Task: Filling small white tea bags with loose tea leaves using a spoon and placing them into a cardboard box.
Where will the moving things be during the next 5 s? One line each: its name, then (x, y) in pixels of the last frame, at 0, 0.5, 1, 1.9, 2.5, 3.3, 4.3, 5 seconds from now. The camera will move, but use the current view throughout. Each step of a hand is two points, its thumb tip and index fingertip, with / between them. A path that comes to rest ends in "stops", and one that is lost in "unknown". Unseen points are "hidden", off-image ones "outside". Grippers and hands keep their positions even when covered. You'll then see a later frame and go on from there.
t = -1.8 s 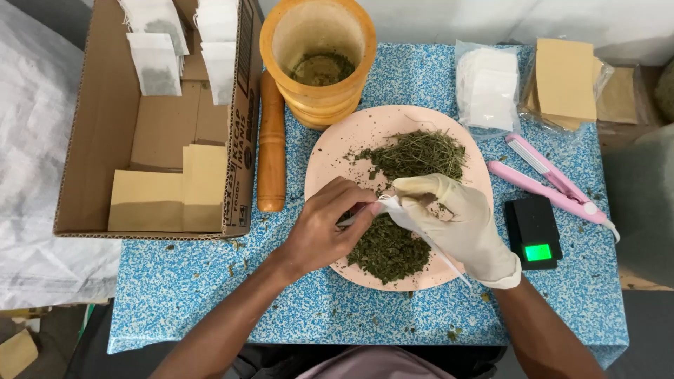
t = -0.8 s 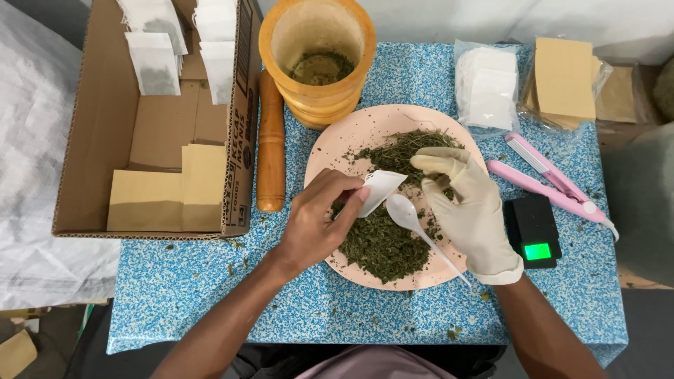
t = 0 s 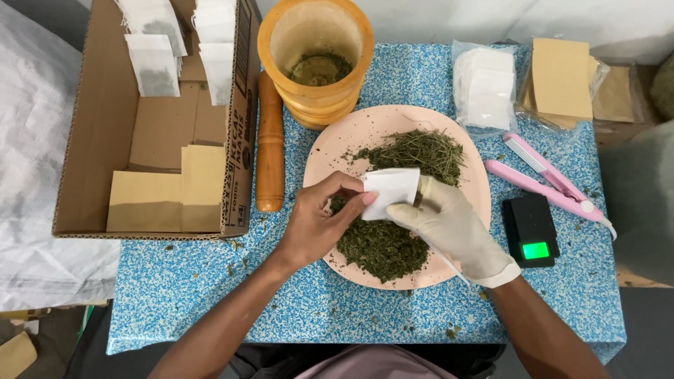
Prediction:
filled white tea bag: (390, 193) (387, 184) (391, 178) (385, 179) (400, 194) (539, 209) (544, 207) (445, 177)
left hand: (368, 198)/(370, 197) (365, 192)/(363, 194) (380, 205)/(379, 201) (380, 203)/(373, 207) (382, 210)/(383, 213) (371, 199)/(377, 189) (371, 201)/(375, 190) (379, 206)/(379, 174)
right hand: (386, 208)/(381, 190) (383, 209)/(383, 192) (384, 199)/(387, 183) (389, 201)/(395, 192) (404, 190)/(405, 175) (577, 209)/(613, 194) (573, 203)/(595, 198) (464, 198)/(468, 172)

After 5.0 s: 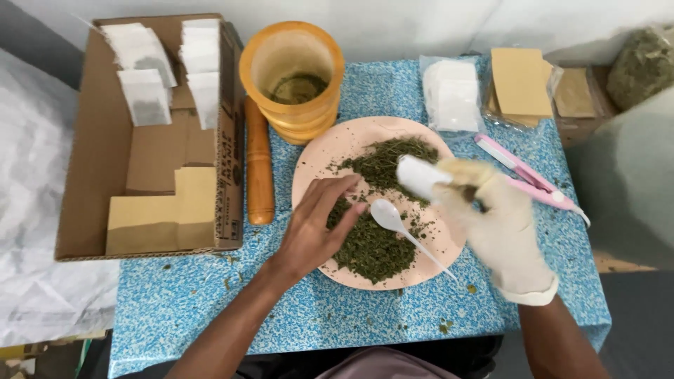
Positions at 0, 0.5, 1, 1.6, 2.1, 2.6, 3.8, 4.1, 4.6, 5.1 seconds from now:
filled white tea bag: (421, 177) (336, 187) (175, 81) (195, 101) (201, 103) (208, 104) stops
white tea bag: hidden hidden hidden hidden hidden hidden (459, 117) (436, 146) (383, 185) (373, 173)
left hand: (362, 209)/(360, 179) (331, 197)/(328, 189) (180, 73)/(158, 95) (212, 121)/(198, 116) (180, 111)/(168, 79) (319, 183)/(319, 169) (434, 125)/(453, 94) (419, 150)/(422, 128) (355, 184)/(360, 171) (348, 184)/(352, 173)
right hand: (440, 195)/(441, 171) (353, 187)/(342, 163) (194, 65)/(197, 66) (173, 60)/(164, 65) (198, 73)/(178, 81) (331, 186)/(331, 170) (492, 129)/(491, 122) (472, 135)/(474, 124) (410, 178)/(407, 171) (406, 120)/(411, 130)

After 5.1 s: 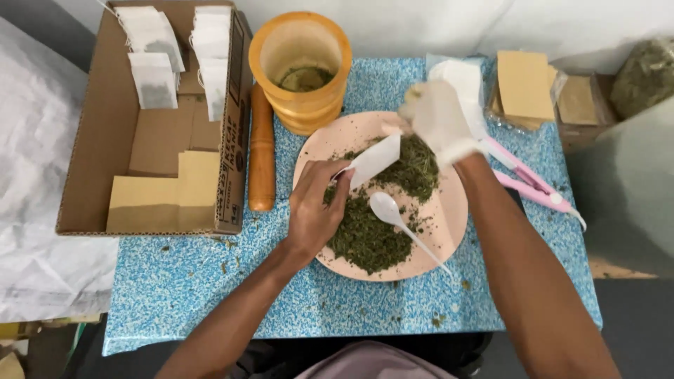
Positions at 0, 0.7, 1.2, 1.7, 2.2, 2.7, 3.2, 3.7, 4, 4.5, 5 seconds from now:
white tea bag: (374, 160) (374, 158) (367, 158) (377, 143) (387, 165) (375, 169) (371, 179) (372, 180) (373, 181) (372, 186) (372, 207)
left hand: (349, 170)/(353, 160) (347, 171)/(351, 163) (340, 167)/(344, 159) (348, 145)/(354, 137) (362, 174)/(369, 169) (372, 179)/(374, 174) (380, 185)/(380, 187) (381, 186)/(385, 189) (382, 187)/(387, 188) (385, 195)/(388, 193) (386, 205)/(394, 195)
right hand: (409, 113)/(414, 123) (398, 109)/(414, 110) (400, 136)/(418, 147) (430, 149)/(438, 136) (380, 193)/(379, 175) (382, 191)/(381, 173) (375, 198)/(380, 186) (376, 205)/(378, 181) (376, 205)/(382, 183) (386, 191)/(384, 175) (384, 205)/(384, 203)

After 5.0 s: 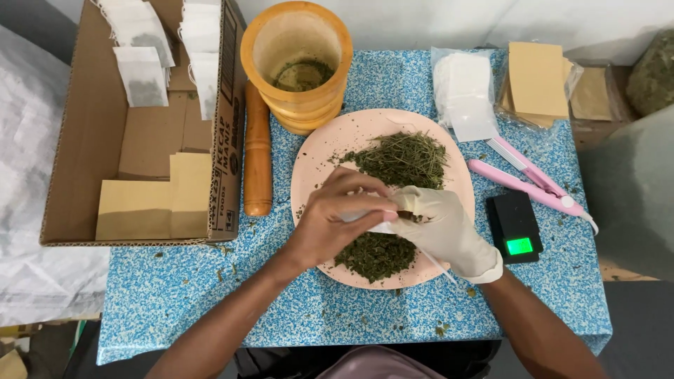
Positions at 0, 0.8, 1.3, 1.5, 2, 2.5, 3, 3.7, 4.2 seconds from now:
white tea bag: (373, 216) (374, 208) (379, 212) (381, 212) (376, 203) (374, 205) (360, 186) (353, 180) (350, 177)
white plastic spoon: (423, 252) (423, 252) (423, 252) (423, 252) (423, 252) (423, 252) (423, 252) (415, 209) (427, 191)
left hand: (387, 215)/(396, 206) (355, 183)/(369, 156) (400, 243)/(400, 185) (393, 235)/(401, 186) (385, 219)/(390, 177) (387, 221)/(391, 179) (375, 203)/(373, 157) (365, 192)/(357, 150) (365, 189)/(353, 145)
right hand: (385, 213)/(385, 211) (388, 201)/(392, 203) (385, 199)/(389, 199) (389, 198)/(392, 199) (392, 193)/(394, 177) (389, 203)/(385, 197) (405, 218)/(407, 211) (417, 206)/(394, 197) (429, 207)/(409, 188)

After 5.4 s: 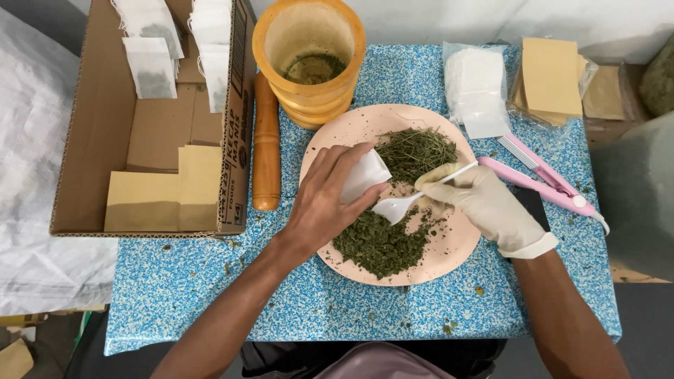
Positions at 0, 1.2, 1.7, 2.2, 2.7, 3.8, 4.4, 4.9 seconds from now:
white tea bag: (365, 176) (377, 191) (379, 190) (369, 178) (372, 182) (379, 194) (375, 186) (373, 186)
white plastic spoon: (421, 193) (449, 168) (438, 199) (453, 161) (424, 188) (442, 174) (472, 161) (423, 175)
left hand: (380, 187)/(370, 145) (395, 208)/(388, 160) (395, 204)/(387, 156) (383, 191)/(376, 143) (385, 197)/(380, 149) (392, 209)/(392, 167) (389, 199)/(388, 156) (387, 197)/(386, 158)
right hand: (423, 188)/(415, 186) (448, 170)/(440, 161) (425, 201)/(421, 182) (463, 148)/(448, 154) (425, 172)/(415, 183) (446, 164)/(430, 170) (495, 152)/(480, 152) (431, 167)/(411, 172)

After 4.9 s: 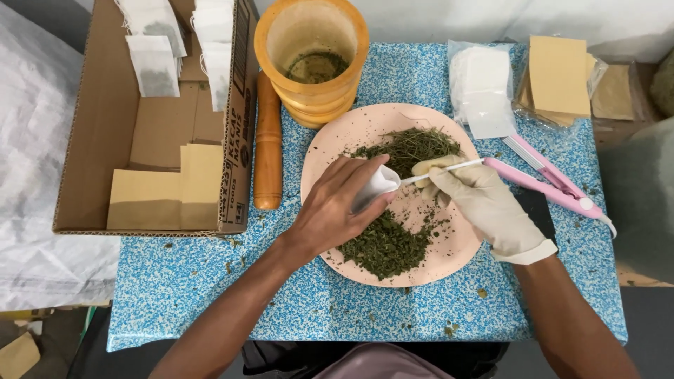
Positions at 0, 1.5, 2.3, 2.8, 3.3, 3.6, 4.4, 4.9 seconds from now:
white plastic spoon: (427, 176) (454, 160) (437, 188) (459, 167) (421, 187) (425, 185) (460, 158) (437, 183)
left hand: (389, 198)/(389, 158) (393, 202)/(387, 162) (394, 205)/(383, 139) (376, 195)/(375, 157) (387, 191)/(386, 144) (384, 192)/(386, 150) (391, 206)/(393, 162) (392, 207)/(397, 164)
right hand: (435, 167)/(414, 172) (471, 148)/(451, 150) (448, 175)/(427, 174) (474, 157)/(456, 157) (430, 173)/(411, 181) (437, 166)/(420, 176) (480, 138)/(464, 147) (435, 175)/(422, 181)

